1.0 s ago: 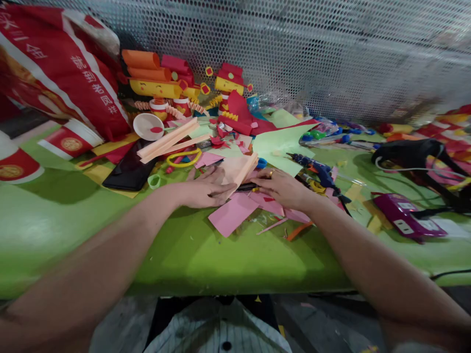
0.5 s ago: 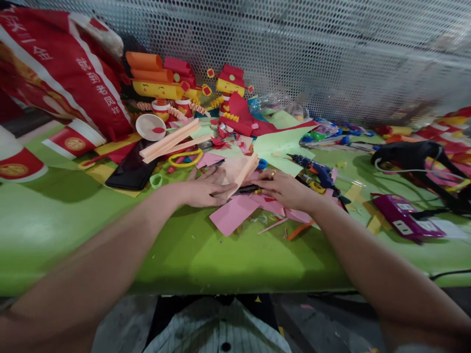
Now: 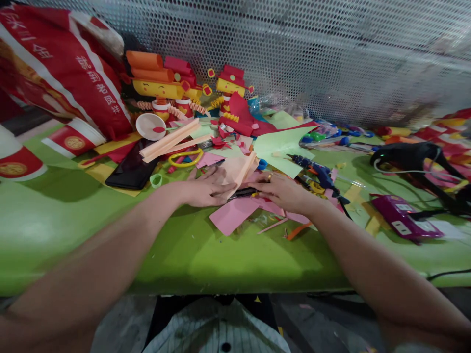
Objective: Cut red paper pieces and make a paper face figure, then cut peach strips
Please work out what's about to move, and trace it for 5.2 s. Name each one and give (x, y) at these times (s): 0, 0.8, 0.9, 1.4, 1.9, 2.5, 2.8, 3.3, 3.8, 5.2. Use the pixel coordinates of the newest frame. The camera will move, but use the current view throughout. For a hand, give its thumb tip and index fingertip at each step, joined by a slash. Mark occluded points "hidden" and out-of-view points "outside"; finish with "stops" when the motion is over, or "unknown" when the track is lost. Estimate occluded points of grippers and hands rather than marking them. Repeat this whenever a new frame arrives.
folded peach paper strip: (245, 171) (246, 171) (246, 171) (242, 171) (239, 145) (213, 129) (184, 126) (182, 129) (221, 144) (185, 133)
peach paper sheet: (233, 169) (234, 169) (234, 169) (234, 170) (230, 178) (230, 178) (241, 177) stops
yellow-handled scissors with dark blades: (249, 191) (245, 194) (246, 194) (257, 196) (260, 195) (267, 184) (270, 180) (298, 184) stops
left hand: (230, 202)/(234, 187) (231, 201)/(235, 186) (232, 201)/(235, 186) (231, 194)/(224, 184) (222, 171)/(217, 173) (197, 148)/(197, 159) (172, 136)/(167, 138) (164, 134)/(161, 134) (200, 149)/(204, 143) (166, 145)/(168, 138)
right hand: (258, 191)/(244, 187) (250, 199)/(240, 190) (250, 201)/(241, 192) (268, 199)/(253, 194) (267, 190)/(261, 188) (265, 187)/(257, 182) (268, 182)/(259, 179) (251, 203)/(246, 196) (252, 197)/(246, 193) (252, 208)/(245, 197)

